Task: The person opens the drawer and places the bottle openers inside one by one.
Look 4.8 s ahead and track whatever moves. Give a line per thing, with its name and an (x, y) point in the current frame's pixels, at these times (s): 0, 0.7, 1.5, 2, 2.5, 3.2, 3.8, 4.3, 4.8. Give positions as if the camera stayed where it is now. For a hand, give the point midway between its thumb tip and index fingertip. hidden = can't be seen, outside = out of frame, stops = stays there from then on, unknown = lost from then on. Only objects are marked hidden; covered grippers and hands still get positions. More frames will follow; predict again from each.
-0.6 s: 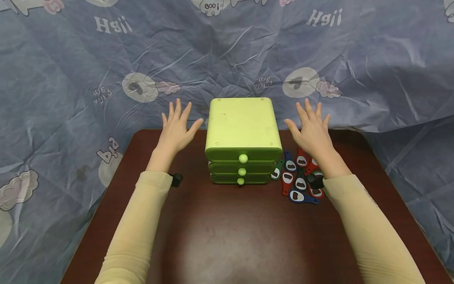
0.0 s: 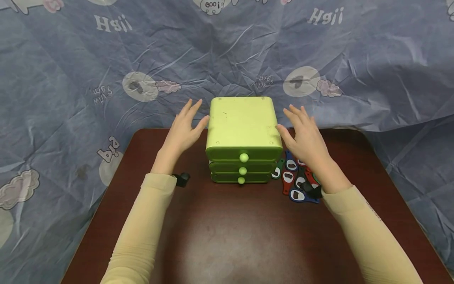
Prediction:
green top drawer with knob: (243, 155) (243, 155) (244, 154) (244, 155) (244, 163) (246, 167) stops
left hand: (211, 108) (218, 118) stops
right hand: (286, 117) (266, 146) (246, 158) (246, 160) (246, 175) (252, 190) (299, 191) (304, 196) (305, 198)

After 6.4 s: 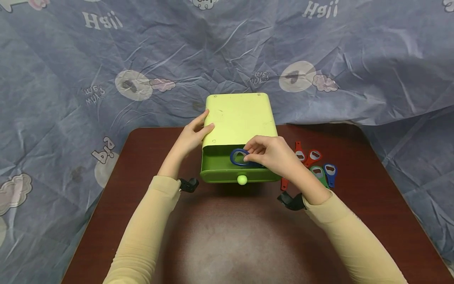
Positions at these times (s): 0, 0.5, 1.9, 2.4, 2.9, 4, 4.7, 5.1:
blue bottle opener: (245, 159) (244, 164) (244, 169) stops
blue bottle opener: (331, 174) (331, 174) (331, 174) (331, 174) (332, 173) (330, 171) (309, 143) (284, 136)
right hand: (250, 156) (248, 162) (309, 140) (331, 156) (339, 169) (339, 175) (317, 145) (292, 138)

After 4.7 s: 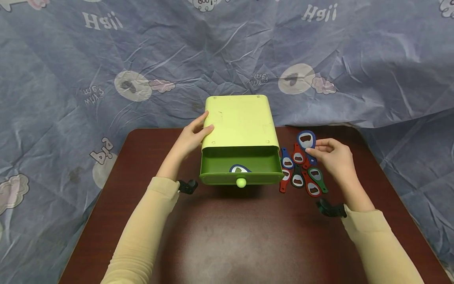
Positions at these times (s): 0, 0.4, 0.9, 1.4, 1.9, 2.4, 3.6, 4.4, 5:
blue bottle opener: (309, 145) (284, 137) (251, 154) (246, 166) (243, 168) stops
green bottle opener: (318, 177) (318, 177) (318, 177) (318, 177) (318, 177) (318, 177) (317, 176) (318, 176) (313, 158)
right hand: (316, 147) (292, 140) (258, 156) (251, 166) (254, 163) (288, 143) (325, 176) (326, 179) (323, 158)

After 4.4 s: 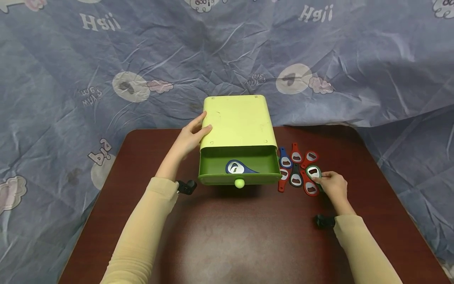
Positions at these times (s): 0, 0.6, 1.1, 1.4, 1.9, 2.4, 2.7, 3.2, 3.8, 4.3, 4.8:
green top drawer with knob: (239, 169) (239, 169) (239, 169) (239, 169) (239, 169) (239, 169) (239, 169) (239, 169) (239, 169) (239, 167) (239, 158)
green bottle opener: (316, 175) (311, 157) (291, 136) (269, 139) (248, 159) (241, 169) (240, 170) (240, 170) (240, 170) (240, 170) hidden
right hand: (324, 178) (320, 157) (299, 137) (279, 140) (256, 158) (250, 169) (250, 164) (254, 185) (240, 192) (239, 188) (238, 171)

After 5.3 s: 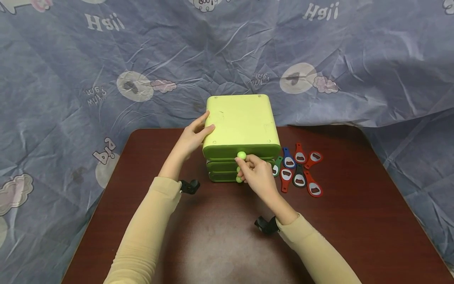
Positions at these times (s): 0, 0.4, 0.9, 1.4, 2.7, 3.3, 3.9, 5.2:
green middle drawer with knob: (236, 166) (236, 166) (236, 166) (241, 166) (241, 179) stops
right hand: (241, 163) (242, 163) (241, 168) (243, 174) (242, 200) (243, 204) (276, 193) (316, 182)

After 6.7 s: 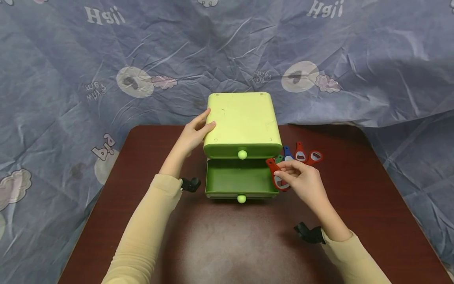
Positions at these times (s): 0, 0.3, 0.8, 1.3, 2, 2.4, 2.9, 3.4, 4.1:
red bottle opener: (278, 176) (260, 177) (247, 185) stops
black bottle opener: (300, 176) (300, 176) (300, 176) (300, 176) (300, 176) (300, 176) (299, 176) (298, 174) (303, 166)
right hand: (280, 170) (262, 175) (251, 183) (255, 181) (296, 162) (307, 167) (306, 170) (306, 172) (311, 162)

